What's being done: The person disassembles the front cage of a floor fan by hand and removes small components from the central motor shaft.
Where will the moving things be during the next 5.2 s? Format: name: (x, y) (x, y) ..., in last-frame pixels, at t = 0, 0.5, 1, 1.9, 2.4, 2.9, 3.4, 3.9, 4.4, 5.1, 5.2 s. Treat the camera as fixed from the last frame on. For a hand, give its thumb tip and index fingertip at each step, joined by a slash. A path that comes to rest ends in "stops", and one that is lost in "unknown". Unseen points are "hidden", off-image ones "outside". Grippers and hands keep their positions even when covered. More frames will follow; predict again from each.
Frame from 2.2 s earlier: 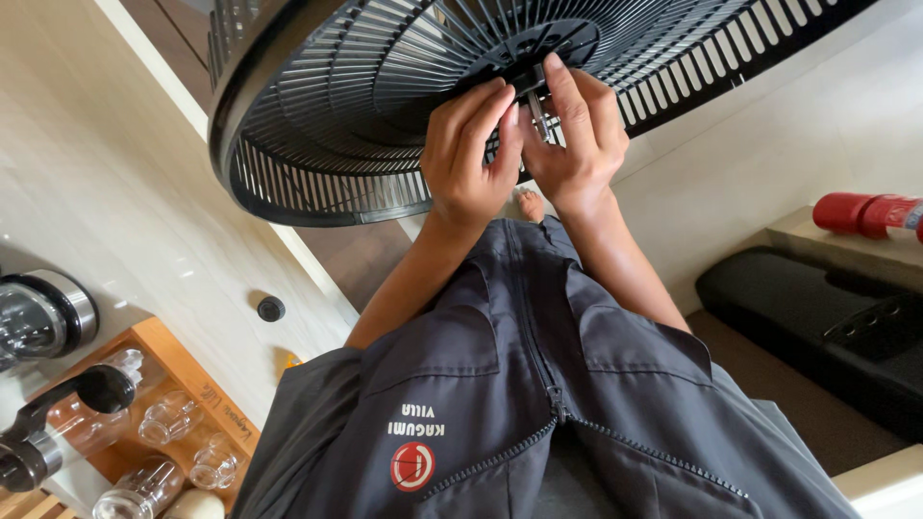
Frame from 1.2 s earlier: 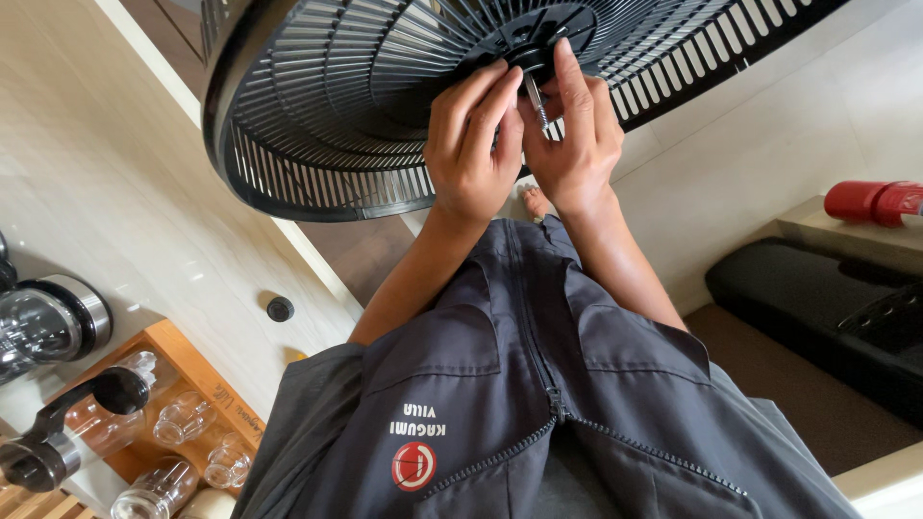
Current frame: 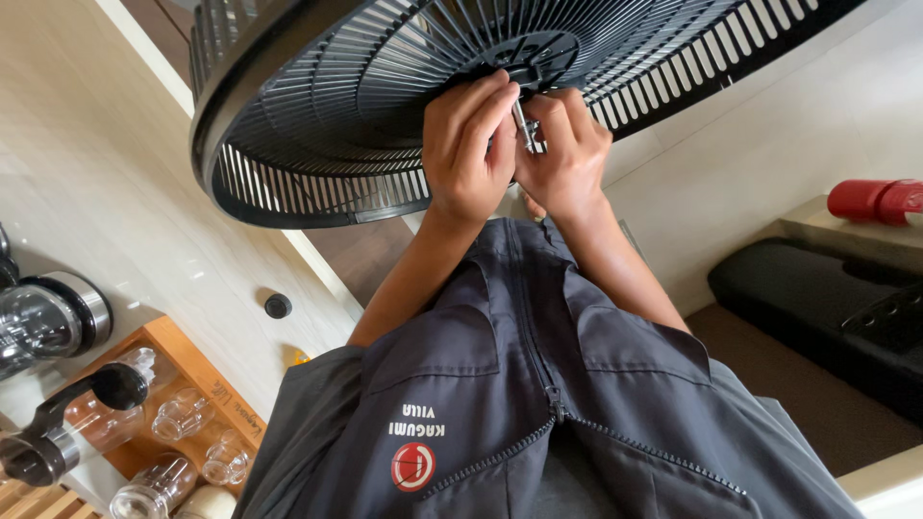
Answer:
left hand: (505, 98)/(510, 82) (505, 94)/(502, 80) (506, 91)/(500, 80) (501, 91)/(493, 82) (500, 90)/(487, 84) (499, 89)/(488, 85) (500, 89)/(488, 85) (502, 90)/(491, 86) (487, 133)/(481, 108) (478, 105)/(483, 97) (478, 107)/(482, 97)
right hand: (517, 115)/(531, 110) (509, 120)/(542, 70) (507, 111)/(537, 83) (516, 123)/(537, 72) (536, 119)/(539, 86) (545, 106)/(542, 85) (545, 108)/(554, 70) (550, 103)/(560, 76) (517, 95)/(543, 90) (537, 100)/(526, 68) (528, 112)/(532, 74)

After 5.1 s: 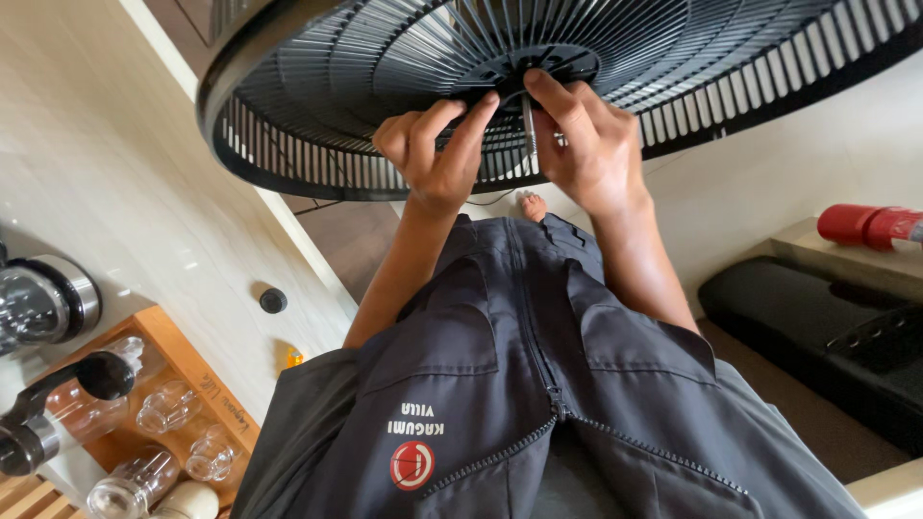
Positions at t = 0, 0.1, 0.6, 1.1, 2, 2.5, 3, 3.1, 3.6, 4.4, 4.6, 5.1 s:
black plastic locking nut: (519, 89) (520, 87) (525, 88) (536, 84) (530, 75) (528, 66) (529, 54) (531, 60) (532, 56) (534, 66) (538, 65) (536, 54)
black round fan cage: (505, 78) (506, 75) (510, 74) (520, 70) (515, 63) (516, 61) (512, 61) (514, 65) (509, 59) (517, 65) (520, 63) (512, 49)
left hand: (488, 105)/(494, 97) (488, 107)/(492, 97) (491, 94)/(495, 85) (237, 159)/(121, 156) (536, 166)/(525, 137) (538, 175)/(530, 159) (566, 167)/(570, 119) (575, 163)/(575, 120) (576, 143)/(581, 103) (587, 129)/(588, 85) (592, 140)/(599, 98) (576, 159)/(584, 128)
right hand: (546, 104)/(537, 71) (535, 116)/(543, 77) (503, 106)/(559, 81) (533, 98)/(573, 67) (516, 91)/(571, 62) (497, 85)/(562, 58) (501, 73)/(570, 45) (503, 75)/(568, 54) (499, 65)/(577, 37) (500, 78)/(554, 41) (502, 76)/(562, 46) (507, 66)/(592, 25)

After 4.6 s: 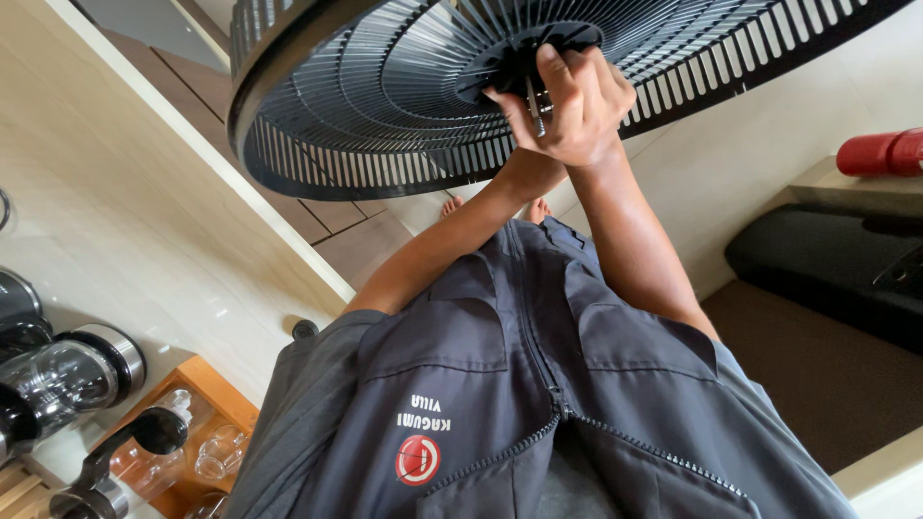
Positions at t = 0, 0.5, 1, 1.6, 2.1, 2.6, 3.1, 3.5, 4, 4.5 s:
black plastic locking nut: (525, 72) (521, 61) (519, 60) (504, 70) (504, 71) (500, 65) (485, 58) (476, 50) (499, 87) (510, 77)
black round fan cage: (508, 66) (498, 55) (502, 56) (482, 63) (479, 63) (475, 59) (455, 58) (444, 56) (485, 74) (496, 66)
left hand: (591, 132)/(592, 88) (577, 154)/(581, 121) (517, 123)/(486, 78) (510, 83)/(516, 73) (514, 83)/(514, 77) (511, 68)/(508, 72) (498, 60)/(510, 55) (503, 49)/(498, 51) (489, 131)/(476, 122) (520, 182)/(526, 195)
right hand: (491, 87)/(546, 51) (494, 76)/(574, 25) (515, 125)/(589, 38) (639, 49)/(658, 32) (633, 54)/(653, 30) (623, 58)/(645, 36) (613, 53)/(636, 34) (604, 56)/(634, 34) (522, 121)/(533, 100) (496, 99)/(530, 95)

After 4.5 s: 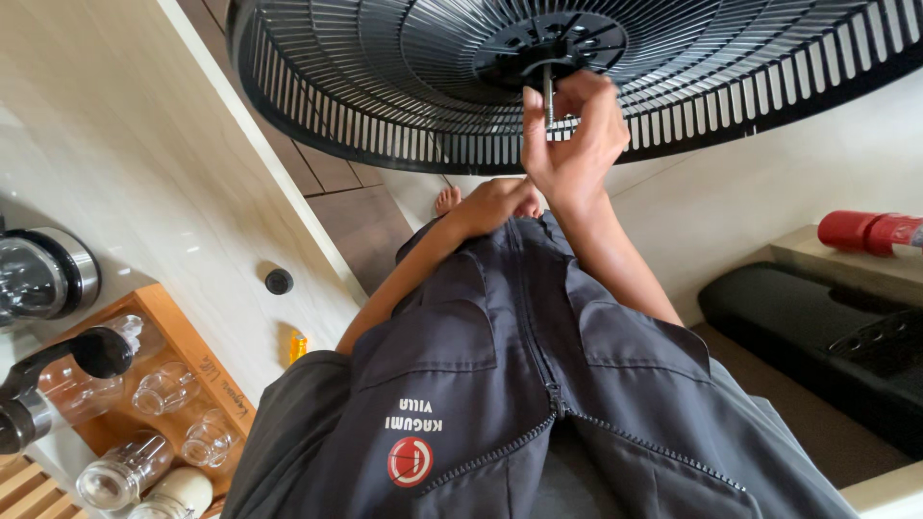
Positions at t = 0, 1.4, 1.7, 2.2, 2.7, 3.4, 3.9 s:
black round fan cage: (537, 55) (544, 53) (544, 59) (545, 66) (524, 79) (558, 182) (558, 182)
left hand: (532, 182)/(535, 197) (513, 155)/(515, 144) (516, 157)/(522, 152) (516, 167)/(521, 163) (512, 173)/(514, 155) (493, 283)/(506, 295) (470, 351)/(475, 348)
right hand: (531, 87)/(564, 89) (552, 73)/(564, 75) (553, 76)/(564, 79) (532, 79)/(586, 43) (531, 105)/(597, 75) (536, 304)/(541, 295) (512, 369)/(516, 344)

